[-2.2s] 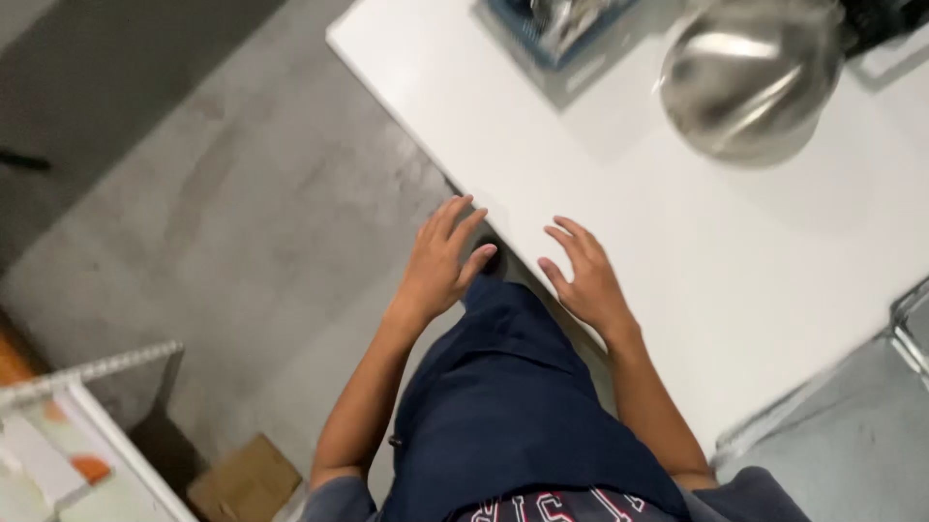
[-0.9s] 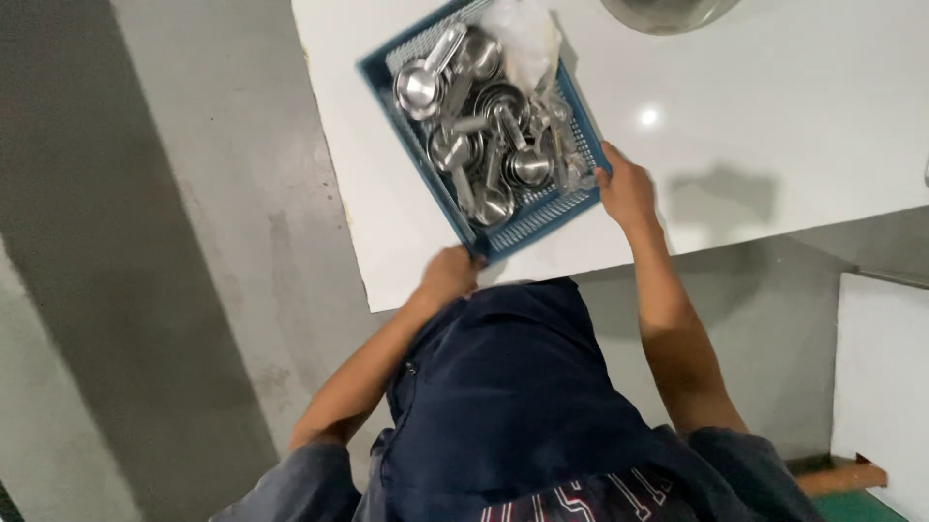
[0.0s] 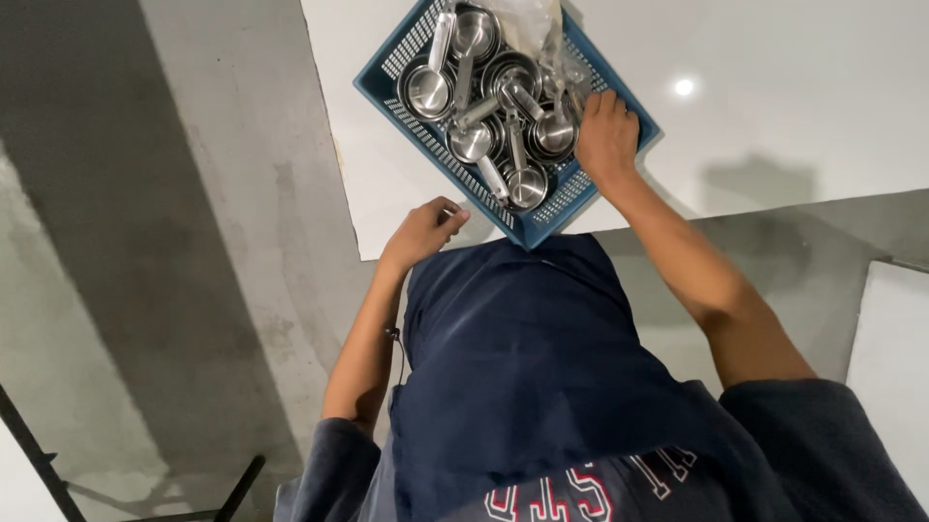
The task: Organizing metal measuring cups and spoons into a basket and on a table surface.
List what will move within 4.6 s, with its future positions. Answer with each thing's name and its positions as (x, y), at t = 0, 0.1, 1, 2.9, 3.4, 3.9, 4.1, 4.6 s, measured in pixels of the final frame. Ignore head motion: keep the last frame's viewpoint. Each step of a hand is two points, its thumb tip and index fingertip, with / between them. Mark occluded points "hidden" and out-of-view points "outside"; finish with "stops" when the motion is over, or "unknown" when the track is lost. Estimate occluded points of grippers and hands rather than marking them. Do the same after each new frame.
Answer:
clear bag of measuring spoons: (572, 84) (571, 84) (658, 54) (651, 73) stops
whitish plastic bag: (525, 23) (525, 23) (525, 23) (502, 7) hidden hidden hidden hidden
nested steel measuring cup set: (552, 135) (552, 135) (552, 135) (552, 135) (552, 135) (552, 135) (552, 135) (583, 140)
left hand: (468, 214)/(457, 217) (467, 213)/(457, 216) (460, 214)/(451, 219) (449, 219)/(442, 224) (437, 225)/(432, 232) (477, 174)/(467, 159) (491, 137)/(481, 105) (497, 128)/(486, 110)
right hand: (588, 133)/(594, 109) (594, 124)/(598, 107) (650, 109)/(649, 93) (516, 15)/outside unknown

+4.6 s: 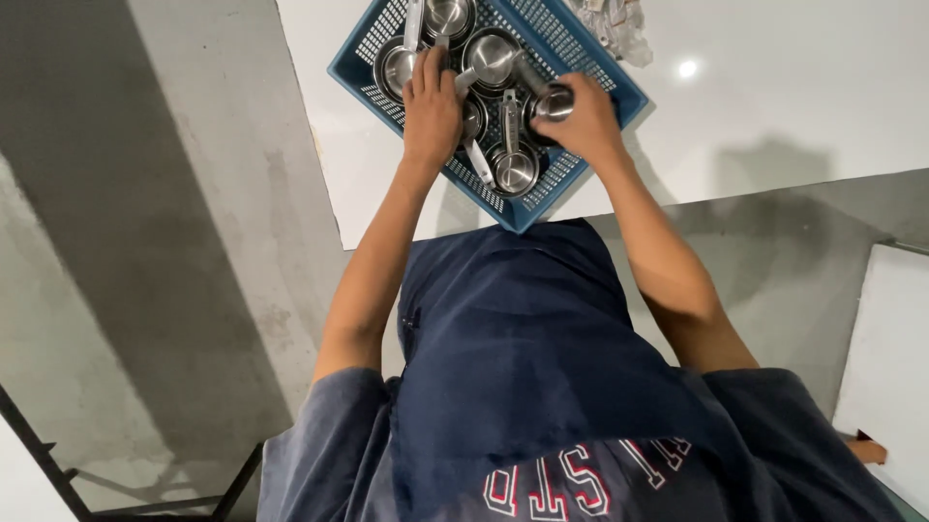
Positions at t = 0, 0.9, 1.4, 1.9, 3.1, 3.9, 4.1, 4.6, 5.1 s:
nested steel measuring cup set: (552, 107) (559, 94) (553, 100) (554, 104) (566, 125) (577, 120) (557, 135) (545, 144) (550, 166)
nested steel measuring cup set: (492, 59) (492, 59) (492, 59) (492, 59) (471, 60) (454, 70) (468, 77) (488, 92) (493, 137)
left hand: (462, 93)/(450, 74) (447, 98)/(433, 81) (430, 107)/(422, 95) (431, 105)/(419, 90) (450, 89)/(435, 79) (441, 105)/(426, 94) (454, 108)/(438, 101) (474, 117)/(453, 106) (349, 94)/(324, 86)
right hand: (535, 125)/(562, 78) (549, 133)/(552, 114) (546, 132)/(558, 122) (553, 103)/(570, 87) (589, 87)/(581, 95) (606, 98)/(602, 101) (574, 109)/(582, 112) (530, 134)/(545, 105) (559, 198)/(609, 172)

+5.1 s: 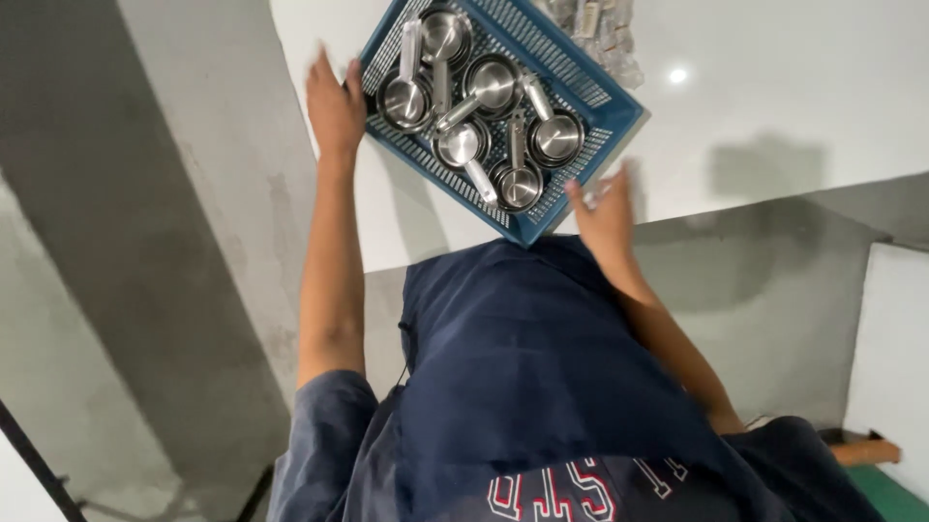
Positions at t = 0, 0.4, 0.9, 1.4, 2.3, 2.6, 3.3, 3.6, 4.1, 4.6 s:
blue plastic basket: (493, 104) (497, 144) (537, 160) (591, 153) (658, 156) (651, 132) (704, 56) (710, 17) outside outside
left hand: (357, 65)/(331, 56) (378, 149)/(365, 165) (412, 158)/(410, 157) (482, 126)/(476, 129) (569, 110)/(561, 110) (552, 106)/(544, 102) (582, 78)/(573, 75) (596, 86)/(584, 79) (597, 44)/(588, 54) (610, 5)/(600, 26)
right hand: (570, 182)/(623, 157) (583, 217)/(607, 196) (607, 230)/(627, 219) (640, 230)/(647, 232) (687, 231)/(694, 232) (697, 204)/(704, 202) (784, 114)/(795, 107) (824, 37)/(832, 26) outside outside

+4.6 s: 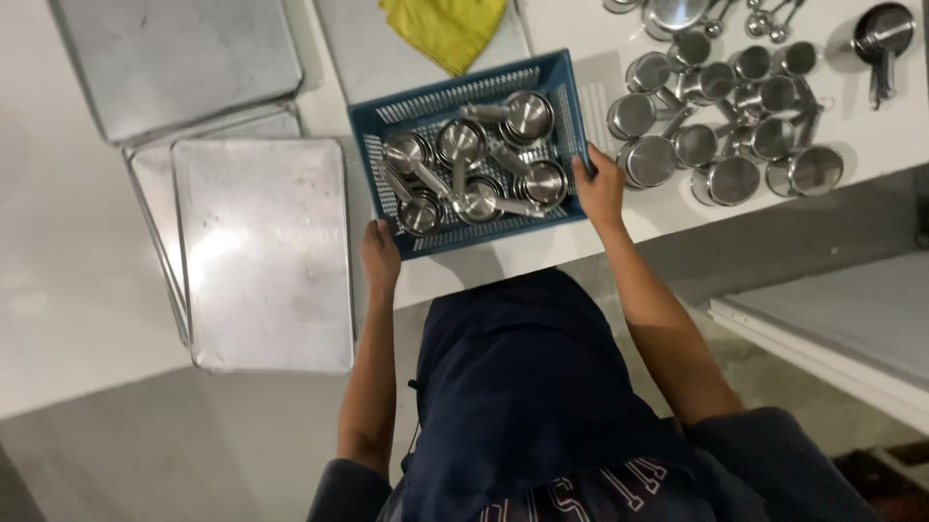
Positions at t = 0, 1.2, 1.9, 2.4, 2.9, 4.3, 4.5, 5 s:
blue plastic basket: (470, 157) (466, 197) stops
nested steel measuring cup set: (418, 215) hidden (412, 238) (422, 250) (417, 257) stops
nested steel measuring cup set: (883, 32) (883, 32) (883, 32) (883, 32) (883, 32) (883, 32) (883, 32) (820, 73)
left hand: (382, 219)/(387, 229) (423, 200)/(417, 207) (392, 218)/(397, 206) (395, 235)/(399, 225) (402, 235)/(402, 220) (715, 240)/(715, 230) (739, 229)/(739, 218) (733, 215)/(728, 206)
right hand: (576, 155)/(586, 140) (437, 212)/(462, 191) (480, 223)/(477, 198) (493, 233)/(500, 220) (626, 220)/(651, 189) (876, 206)/(905, 190) (908, 175)/outside (832, 105)/(829, 119)

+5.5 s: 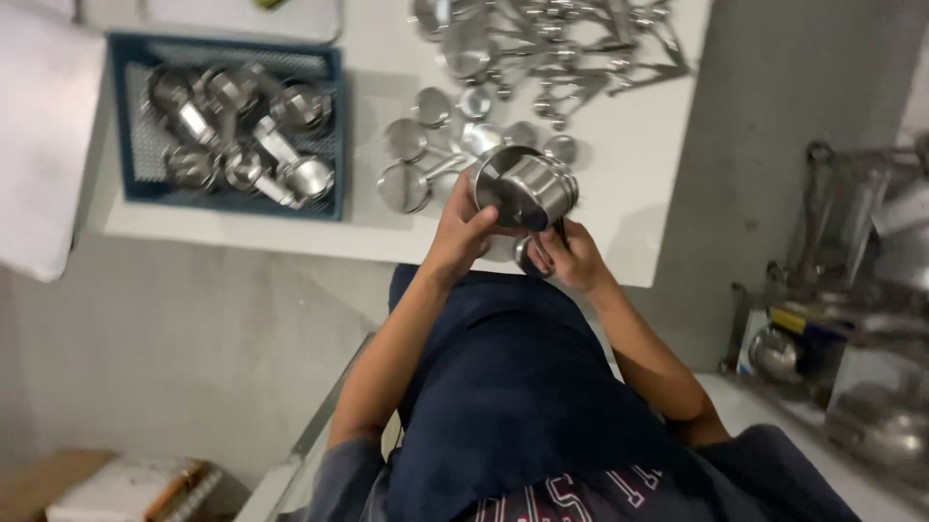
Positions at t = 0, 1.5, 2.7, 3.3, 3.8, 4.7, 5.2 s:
nested steel measuring cup set: (525, 187) (352, 186) (335, 84) (265, 80) (129, 61) (172, 72) (131, 66)
left hand: (492, 213)/(490, 162) (264, 212)/(266, 185) (264, 152)/(270, 148) (265, 125)/(268, 126) (141, 108)/(157, 115) (198, 129)/(176, 111) (179, 129)/(162, 114)
right hand: (545, 229)/(533, 245) (352, 222)/(366, 244) (319, 145)/(337, 155) (298, 171)/(306, 159) (348, 180)/(352, 170) (344, 183)/(351, 170) (319, 164)/(329, 151)

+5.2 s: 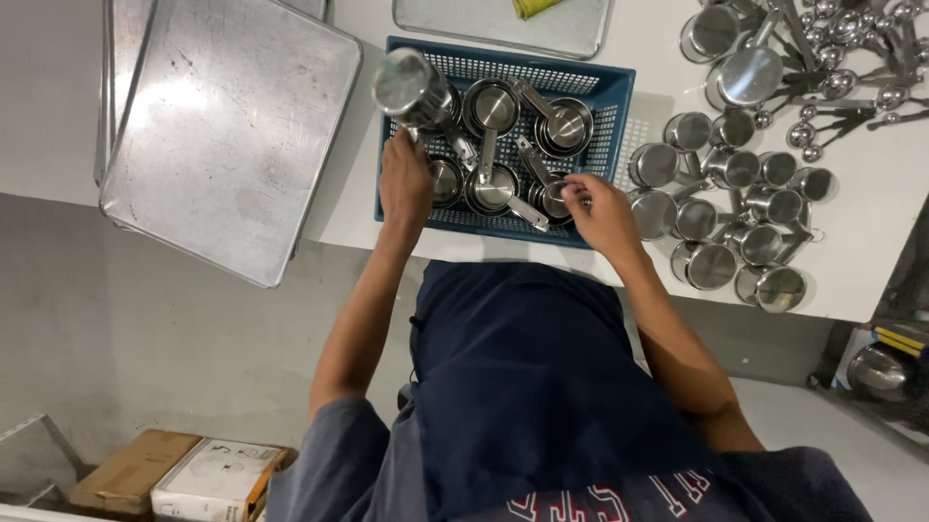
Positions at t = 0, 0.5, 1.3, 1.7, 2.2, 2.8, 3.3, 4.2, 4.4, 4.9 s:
nested steel measuring cup set: (491, 107) (491, 107) (491, 107) (491, 107) (494, 122) (491, 118) (493, 117) (459, 89) (462, 96) (479, 108)
nested steel measuring cup set: (431, 106) (431, 106) (429, 109) (420, 95) (432, 103) (436, 106) (434, 109) (424, 128) stops
nested steel measuring cup set: (411, 87) (629, 151) (744, 182) stops
left hand: (421, 146)/(406, 129) (543, 214)/(540, 177) (434, 122)/(416, 123) (398, 119)/(405, 130) (414, 129)/(417, 143) (420, 139)/(415, 142) (423, 148)/(414, 148) (445, 180)/(425, 173) (449, 178)/(428, 165) (441, 156)/(435, 98)
right hand: (562, 192)/(566, 178) (606, 165)/(593, 166) (702, 203)/(693, 220) (531, 184)/(545, 169) (488, 174)/(504, 165) (524, 138)/(530, 147) (512, 167)/(525, 119) (480, 120)/(463, 129) (485, 125)/(475, 146) (491, 142)/(487, 170)

